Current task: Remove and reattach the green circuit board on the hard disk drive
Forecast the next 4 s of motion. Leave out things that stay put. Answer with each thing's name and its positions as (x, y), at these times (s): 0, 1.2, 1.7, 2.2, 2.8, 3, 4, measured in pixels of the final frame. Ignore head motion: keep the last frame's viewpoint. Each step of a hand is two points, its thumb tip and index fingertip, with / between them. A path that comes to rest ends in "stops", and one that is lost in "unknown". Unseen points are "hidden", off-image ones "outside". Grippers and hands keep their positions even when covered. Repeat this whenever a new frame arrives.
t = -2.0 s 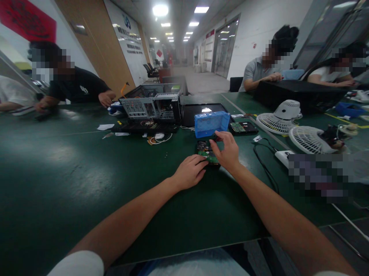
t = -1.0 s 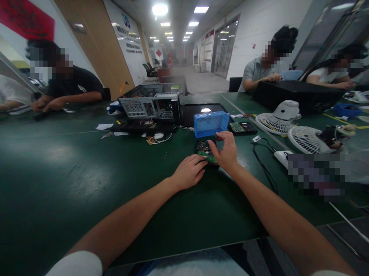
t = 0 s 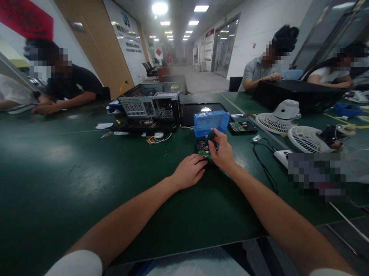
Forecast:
left hand: (205, 170)/(210, 162) (204, 170)/(209, 162) (204, 170)/(209, 162) (204, 170)/(210, 162) (200, 162)/(200, 157) stops

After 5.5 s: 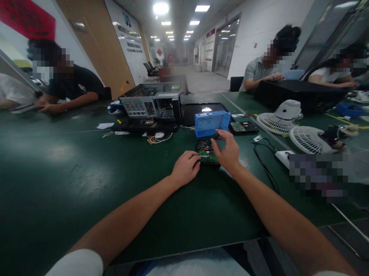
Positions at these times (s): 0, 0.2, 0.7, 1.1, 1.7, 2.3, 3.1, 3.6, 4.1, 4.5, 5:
small screwdriver with dark green handle: (216, 139) (216, 139) (216, 139) (216, 139) (215, 139) (215, 139) (209, 138) (195, 136) stops
left hand: (200, 162)/(203, 159) (199, 162)/(202, 158) (199, 162)/(203, 158) (199, 162)/(202, 159) (199, 162)/(203, 159) (199, 162)/(203, 159) (211, 135)/(209, 132) (200, 132)/(206, 130) stops
right hand: (214, 141)/(218, 132) (214, 140)/(217, 132) (214, 141)/(218, 132) (214, 141)/(217, 132) (212, 142)/(217, 131) (214, 141)/(217, 131) (210, 142)/(213, 132) (212, 155)/(215, 142) (214, 158)/(216, 142) stops

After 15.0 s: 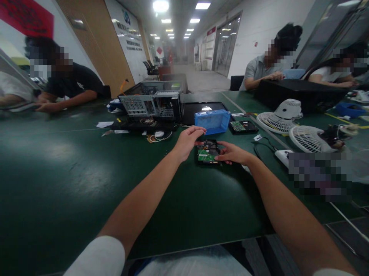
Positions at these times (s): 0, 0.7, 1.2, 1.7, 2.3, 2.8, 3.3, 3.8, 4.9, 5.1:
small screwdriver with dark green handle: (199, 139) (199, 138) (198, 134) (171, 130) hidden hidden hidden hidden (183, 137) (183, 133)
left hand: (204, 131)/(206, 131) (206, 132)/(206, 130) (204, 134)/(202, 128) (177, 125)/(178, 121) (165, 151)/(165, 152) (166, 150)/(166, 150) (165, 149)/(166, 150) (190, 149)/(189, 151) (188, 137)/(192, 130) (187, 134)/(189, 123)
right hand: (215, 159)/(215, 143) (213, 156)/(216, 137) (209, 158)/(211, 137) (208, 158)/(213, 137) (203, 153)/(209, 137) (205, 152)/(218, 140) (206, 148)/(215, 140) (205, 152)/(213, 142) stops

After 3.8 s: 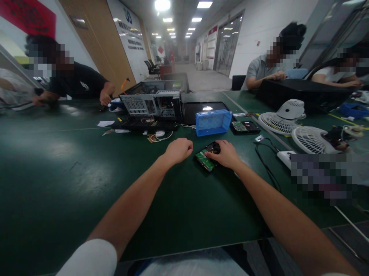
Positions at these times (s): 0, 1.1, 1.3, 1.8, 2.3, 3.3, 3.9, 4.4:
small screwdriver with dark green handle: hidden (185, 136) (184, 132) (189, 134) (191, 136) (190, 137) (189, 137) (193, 140)
left hand: (191, 149)/(191, 151) (189, 137)/(193, 129) (189, 133)/(191, 122) (194, 136)/(193, 126) (196, 137)/(195, 128) (199, 133)/(201, 130) stops
right hand: (206, 152)/(215, 142) (206, 153)/(214, 144) (206, 153)/(214, 143) (206, 153)/(214, 144) (206, 153)/(214, 144) (206, 153)/(214, 144) (206, 156)/(214, 141) (207, 161)/(212, 139)

